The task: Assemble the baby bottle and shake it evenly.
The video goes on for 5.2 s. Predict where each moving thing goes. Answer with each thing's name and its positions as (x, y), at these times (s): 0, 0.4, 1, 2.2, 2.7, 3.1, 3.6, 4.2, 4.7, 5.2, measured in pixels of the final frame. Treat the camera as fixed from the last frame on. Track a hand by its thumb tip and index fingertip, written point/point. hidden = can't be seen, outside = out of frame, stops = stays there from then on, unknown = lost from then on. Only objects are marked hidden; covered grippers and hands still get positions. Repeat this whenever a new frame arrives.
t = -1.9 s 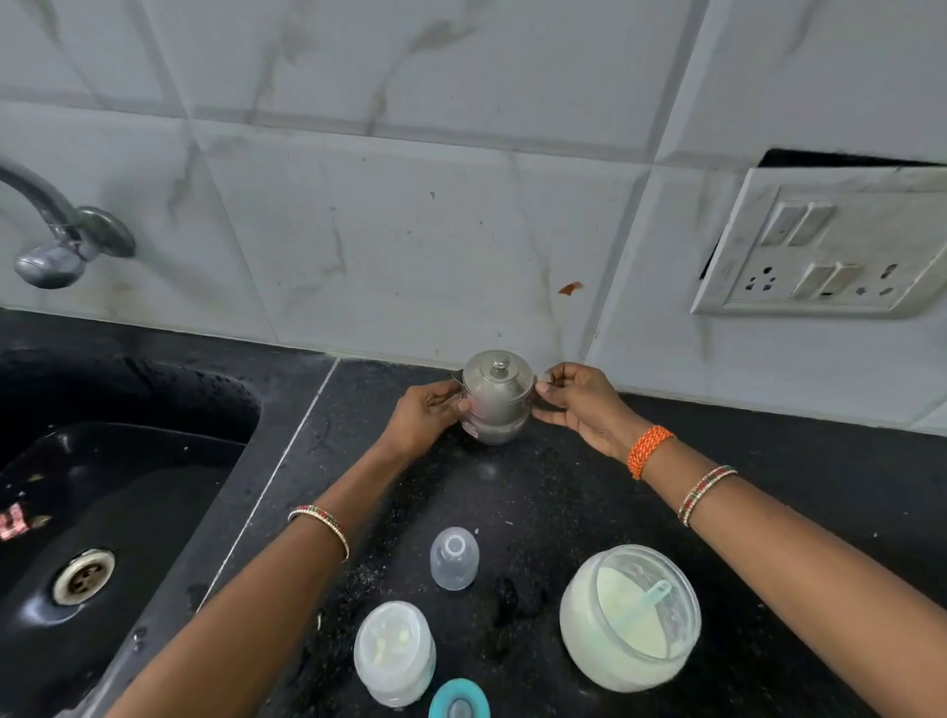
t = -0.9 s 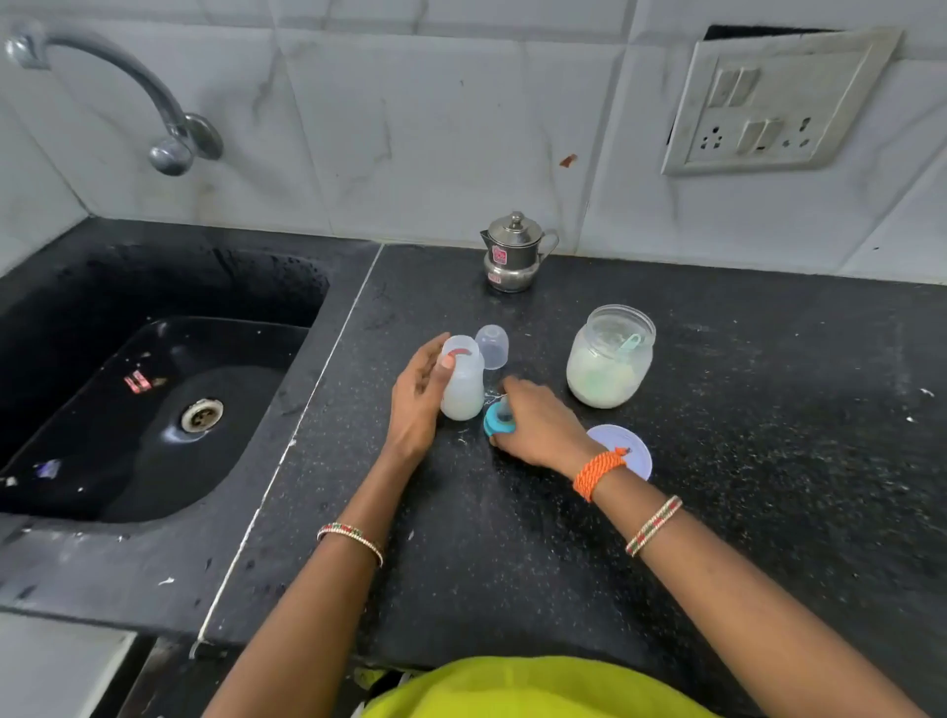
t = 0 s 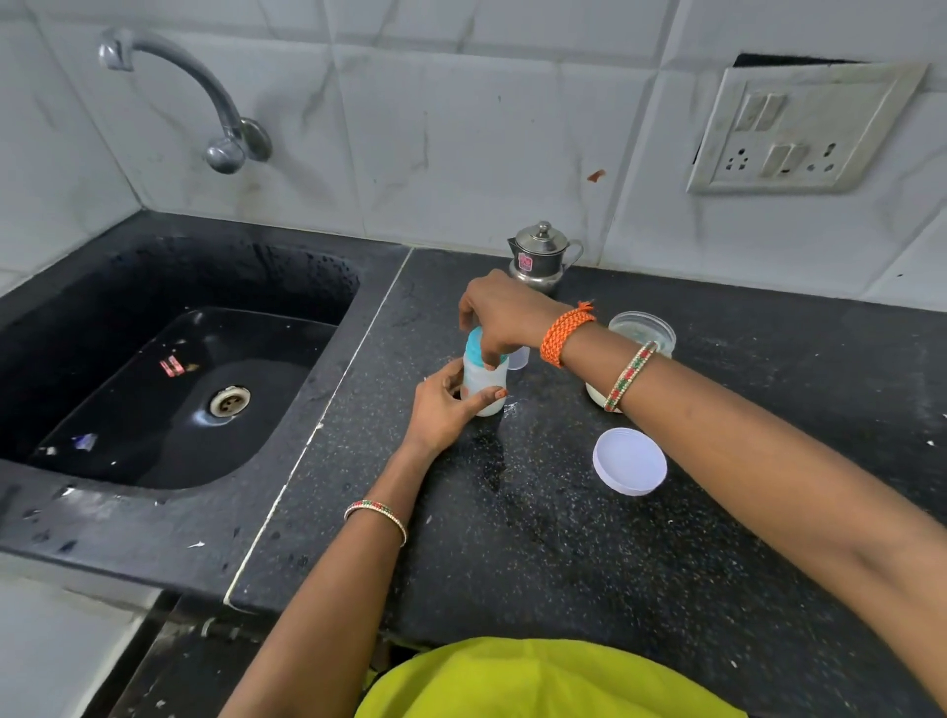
baby bottle body: (485, 385) (485, 386) (486, 385) (484, 382) (484, 381) (483, 383) (484, 384) (483, 384) (527, 295) (493, 329)
teal bottle ring with nipple: (479, 348) (480, 347) (481, 348) (482, 344) (483, 337) (484, 347) (484, 344) (480, 345) (535, 207) (499, 280)
left hand: (501, 391)/(483, 363) (501, 392)/(485, 361) (500, 394)/(483, 363) (497, 395)/(481, 364) (498, 392)/(479, 360) (498, 392)/(479, 363) (498, 392)/(480, 362) (498, 392)/(486, 364) (537, 275)/(569, 272) (524, 326)/(504, 300)
right hand: (486, 364)/(467, 329) (481, 365)/(479, 334) (484, 362)/(473, 336) (466, 354)/(481, 322) (497, 348)/(464, 333) (454, 351)/(494, 318) (477, 364)/(444, 284) (464, 356)/(479, 320) (503, 213)/(445, 202) (464, 283)/(494, 306)

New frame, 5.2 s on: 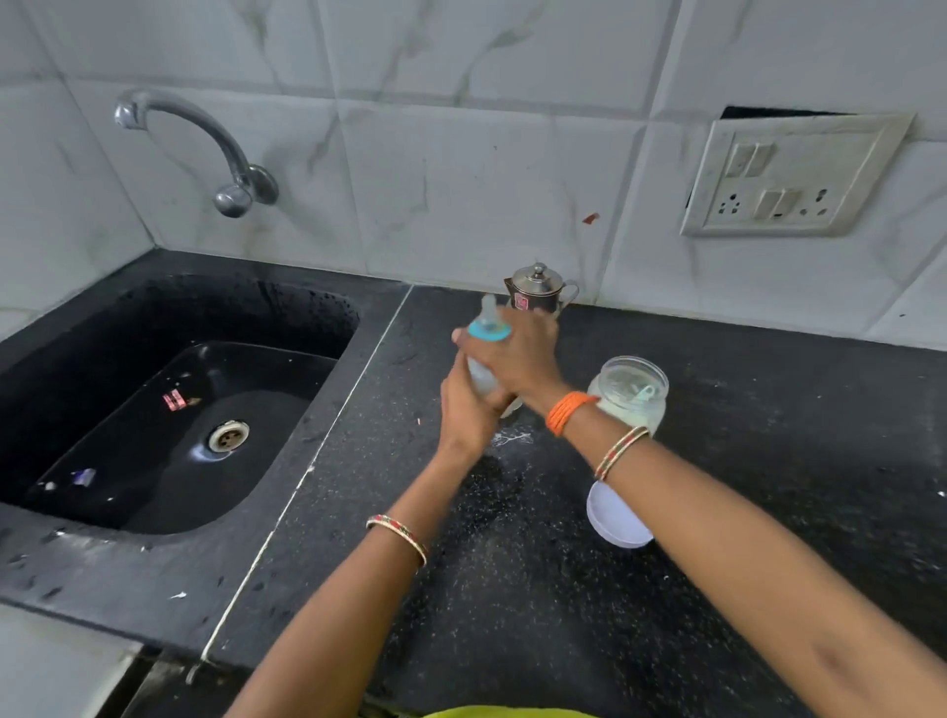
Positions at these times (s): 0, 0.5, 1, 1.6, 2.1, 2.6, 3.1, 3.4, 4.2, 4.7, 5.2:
baby bottle body: (485, 373) (442, 411) (439, 410) (437, 413) (442, 412) (444, 425) (581, 91) (497, 217) (515, 268) (525, 249) (521, 256)
teal bottle ring with nipple: (490, 326) (442, 376) (436, 385) (442, 380) (437, 383) (450, 381) (670, 62) (548, 151) (558, 215) (590, 190) (583, 189)
clear bottle cap: hidden (500, 388) (438, 359) (435, 364) (435, 365) (452, 359) (722, 55) (581, 126) (580, 192) (623, 166) (618, 153)
left hand: (514, 372)/(495, 345) (467, 402)/(434, 382) (468, 410)/(438, 384) (452, 402)/(447, 390) (465, 417)/(465, 394) (409, 435)/(440, 400) (427, 217)/(443, 192) (420, 221)/(436, 205) (499, 235)/(505, 206) (412, 192)/(437, 183) (439, 228)/(475, 226)
right hand: (454, 331)/(483, 354) (487, 396)/(494, 376) (430, 370)/(436, 344) (424, 367)/(434, 359) (422, 397)/(435, 347) (429, 416)/(457, 336) (556, 82)/(695, 29) (511, 173)/(620, 79) (520, 249)/(651, 172) (550, 229)/(653, 133) (546, 230)/(656, 107)

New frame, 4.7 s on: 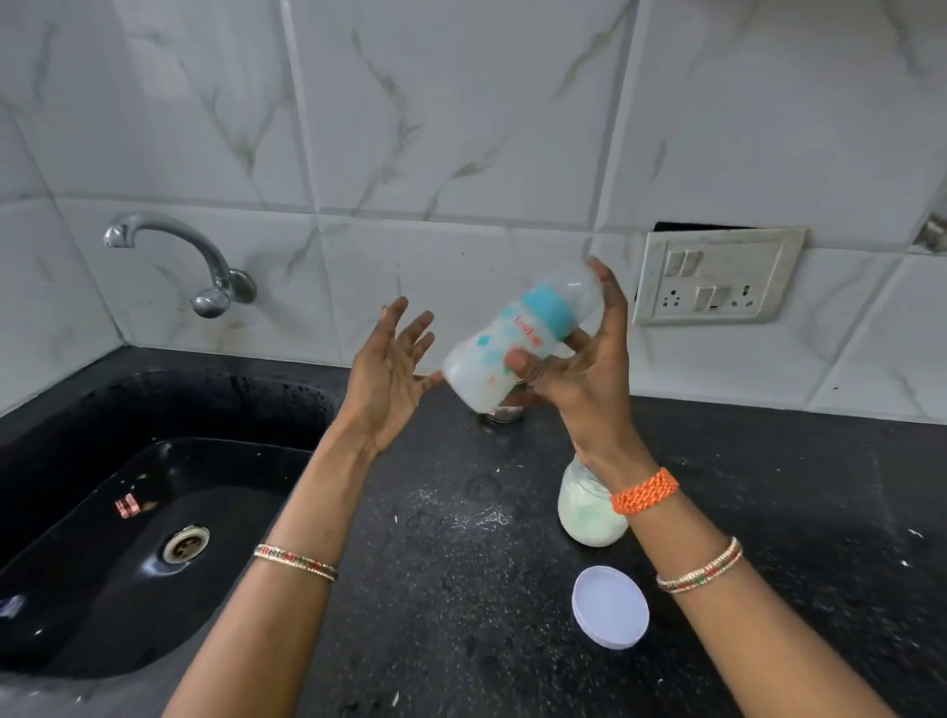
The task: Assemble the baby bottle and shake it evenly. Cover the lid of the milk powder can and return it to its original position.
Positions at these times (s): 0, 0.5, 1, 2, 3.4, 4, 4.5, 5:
baby bottle body: (496, 360) (492, 369) (476, 358) (478, 408) (478, 401) (525, 340) (455, 477) (440, 519)
teal bottle ring with nipple: (549, 309) (542, 312) (517, 311) (501, 345) (508, 347) (592, 327) (467, 433) (444, 484)
clear bottle cap: (576, 287) (569, 281) (536, 284) (510, 314) (522, 321) (622, 321) (473, 406) (446, 462)
left hand: (390, 308)/(412, 296) (415, 337)/(448, 334) (456, 364)/(472, 376) (426, 371)/(436, 362) (462, 373)/(501, 400) (406, 346)/(422, 347) (405, 442)/(422, 434) (382, 528)/(398, 517)
right hand: (517, 344)/(598, 263) (513, 347)/(598, 247) (500, 344)/(560, 254) (475, 365)/(546, 286) (482, 384)/(530, 306) (541, 333)/(626, 316) (442, 477)/(494, 376) (430, 525)/(464, 429)

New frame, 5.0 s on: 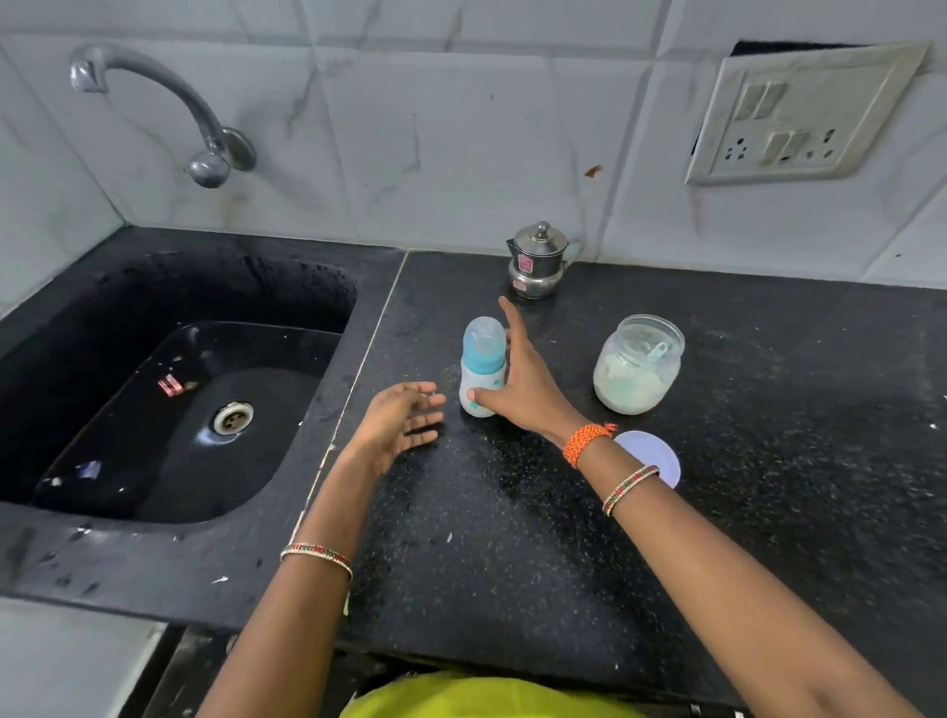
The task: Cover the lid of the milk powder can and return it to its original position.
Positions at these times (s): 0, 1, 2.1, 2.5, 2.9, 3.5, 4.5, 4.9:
clear milk powder jar: (638, 366) (705, 368) (687, 373) (684, 372) (677, 372) (674, 373) (664, 373) (662, 374)
lavender jar lid: (650, 459) (741, 347) (662, 336) (662, 334) (660, 340) stops
left hand: (423, 399)/(437, 389) (687, 388)/(601, 316) (666, 389)/(616, 334) stops
right hand: (471, 395)/(502, 301) (683, 382)/(709, 260) (657, 371)/(613, 323) (634, 361)/(630, 318) (661, 373)/(609, 323) (644, 370)/(622, 322) (658, 375)/(613, 325) (660, 373)/(609, 322)

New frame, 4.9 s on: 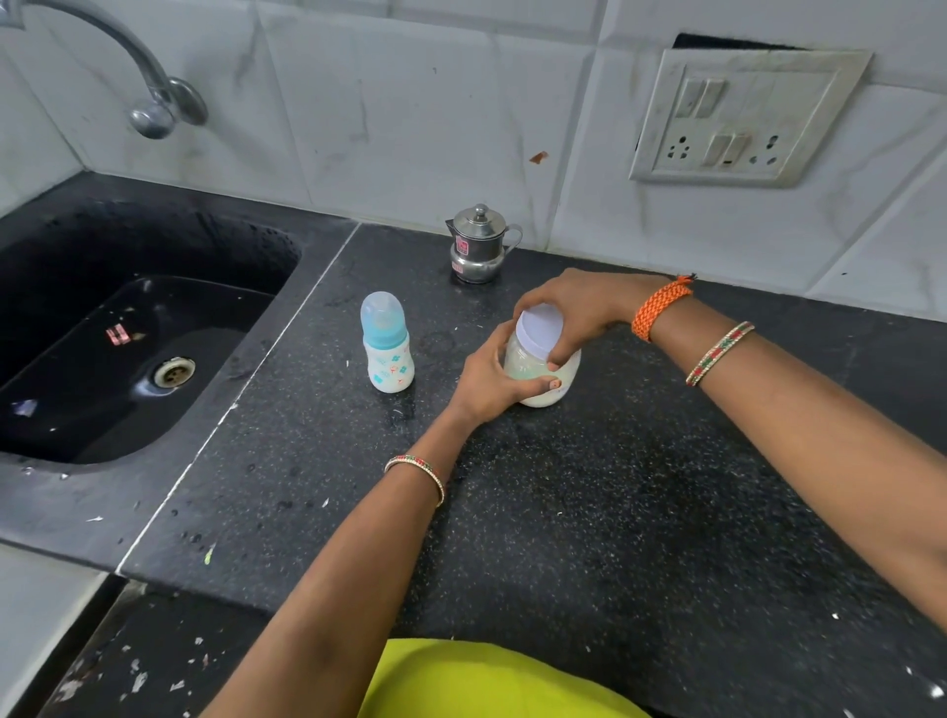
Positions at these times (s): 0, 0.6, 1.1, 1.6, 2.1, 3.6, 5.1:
baby bottle body: (389, 366) (389, 366) (389, 366) (389, 366) (389, 366) (389, 366) (476, 344)
teal bottle ring with nipple: (385, 330) (385, 330) (385, 330) (385, 330) (385, 330) hidden (483, 312)
clear bottle cap: (382, 309) (382, 309) (382, 309) (382, 309) (382, 309) (382, 309) (489, 293)
clear milk powder jar: (542, 364) (541, 364) (542, 366) (542, 373) (558, 327) (552, 256) (552, 256)
lavender jar lid: (540, 329) (541, 328) (541, 329) (539, 328) (578, 293) (559, 222) (559, 222)
left hand: (554, 385)/(524, 326) (554, 385)/(524, 327) (557, 385)/(527, 325) (570, 383)/(539, 329) (498, 345)/(504, 301) (469, 221)/(482, 191) (453, 357)/(464, 334)
right hand: (551, 365)/(516, 310) (548, 357)/(517, 328) (534, 358)/(526, 304) (519, 347)/(541, 306) (540, 271)/(585, 278) (508, 289)/(528, 249) (458, 349)/(497, 331)

